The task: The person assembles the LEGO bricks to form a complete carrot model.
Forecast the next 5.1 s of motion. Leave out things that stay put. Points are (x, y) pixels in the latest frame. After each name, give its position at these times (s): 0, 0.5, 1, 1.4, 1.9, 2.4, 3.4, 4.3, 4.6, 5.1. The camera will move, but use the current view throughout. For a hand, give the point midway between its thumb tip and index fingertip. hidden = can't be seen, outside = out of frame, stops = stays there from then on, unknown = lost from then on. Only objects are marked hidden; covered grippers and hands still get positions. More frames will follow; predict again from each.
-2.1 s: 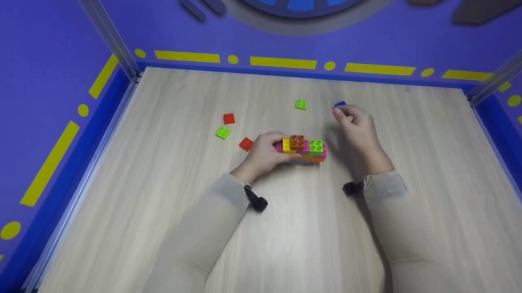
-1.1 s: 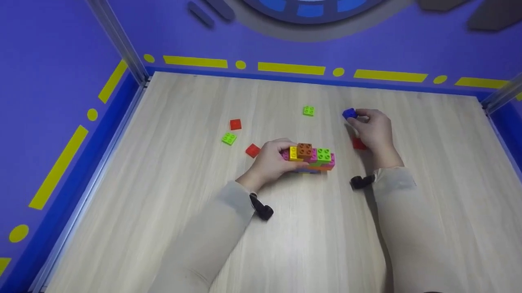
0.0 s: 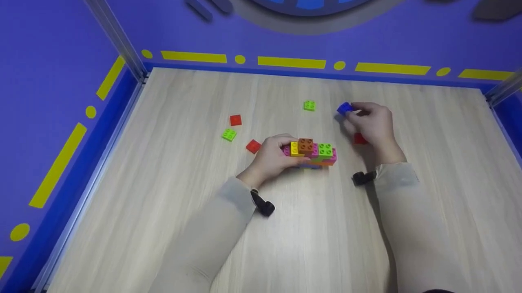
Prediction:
blue square brick: (345, 108) (329, 120) (326, 128) (327, 135) (323, 144) stops
red square brick: (254, 146) (254, 146) (254, 146) (254, 146) (254, 146) (254, 146) (254, 146) (254, 145) (253, 146) (257, 135)
left hand: (310, 156) (310, 156) (311, 156) (310, 156) (311, 156) (311, 155) (306, 151) (260, 146) (258, 150) (262, 140)
right hand: (351, 111) (335, 121) (331, 129) (333, 138) (329, 147) (324, 147) stops

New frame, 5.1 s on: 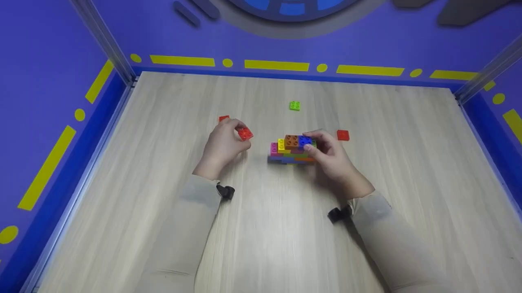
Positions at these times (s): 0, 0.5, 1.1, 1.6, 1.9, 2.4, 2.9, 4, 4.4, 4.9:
red square brick: (245, 133) (267, 132) (285, 140) stops
red square brick: (343, 135) (343, 135) (343, 135) (343, 135) (343, 135) (343, 135) (343, 135) (341, 135) (337, 132) (326, 132)
left hand: (250, 139) (272, 137) (290, 144) (294, 141) (295, 142) (293, 142) (289, 150) stops
right hand: (307, 144) (307, 144) (307, 144) (307, 144) (306, 144) (306, 144) (311, 141) (344, 139) (338, 136) (327, 135)

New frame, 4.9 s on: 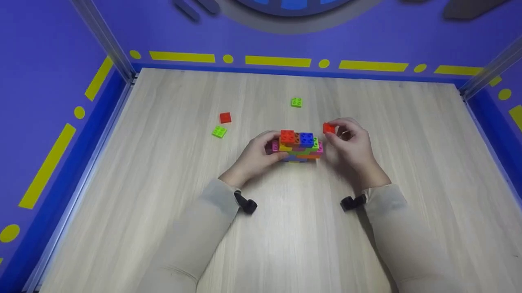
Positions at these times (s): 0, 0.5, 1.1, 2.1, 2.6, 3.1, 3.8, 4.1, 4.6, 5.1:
red square brick: (329, 129) (321, 132) (314, 136) stops
left hand: (290, 148) (290, 148) (290, 148) (291, 147) (291, 147) (291, 148) (250, 128) (227, 126) (223, 135) (228, 132)
right hand: (329, 132) (323, 136) (314, 141) (312, 141) (313, 141) (308, 149) stops

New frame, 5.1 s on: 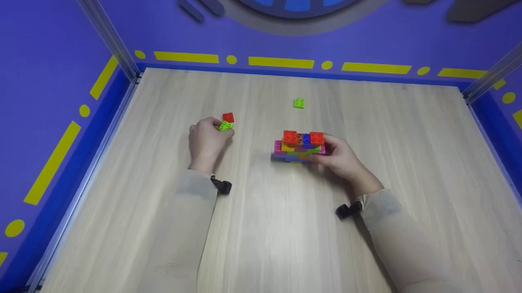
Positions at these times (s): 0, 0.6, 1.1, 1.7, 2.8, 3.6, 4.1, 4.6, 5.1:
lime green square brick: (224, 126) (266, 114) (303, 128) (304, 136) stops
red square brick: (228, 117) (228, 117) (228, 117) (228, 117) (228, 117) (228, 117) (228, 117) (230, 122) (250, 123)
left hand: (230, 132) (272, 119) (308, 132) (309, 140) (309, 140) (235, 111) (234, 121) (234, 126) (254, 127)

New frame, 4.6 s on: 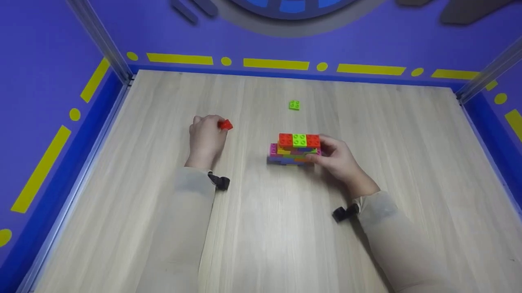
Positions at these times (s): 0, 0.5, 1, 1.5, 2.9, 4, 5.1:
red square brick: (225, 125) (245, 126) (267, 131) (279, 139) stops
left hand: (230, 128) (250, 129) (272, 135) (284, 143) (290, 142) (290, 152) (291, 151)
right hand: (308, 151) (308, 151) (308, 151) (308, 151) (308, 151) (308, 151) (315, 107)

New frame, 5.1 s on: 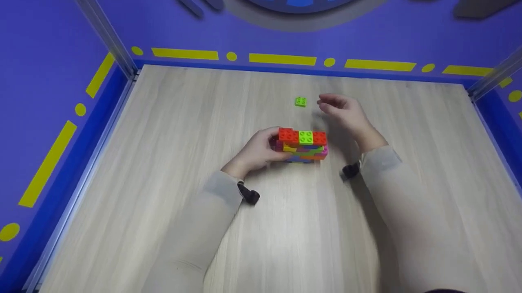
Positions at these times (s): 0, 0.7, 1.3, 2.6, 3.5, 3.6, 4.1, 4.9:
lime green square brick: (300, 101) (301, 101) (304, 101) (336, 129) (328, 135) stops
left hand: (297, 148) (297, 148) (297, 147) (296, 148) (296, 148) (296, 148) (296, 148) (286, 150)
right hand: (322, 104) (305, 103) (307, 106) (335, 133) (328, 140) (328, 140) (326, 141) (321, 153)

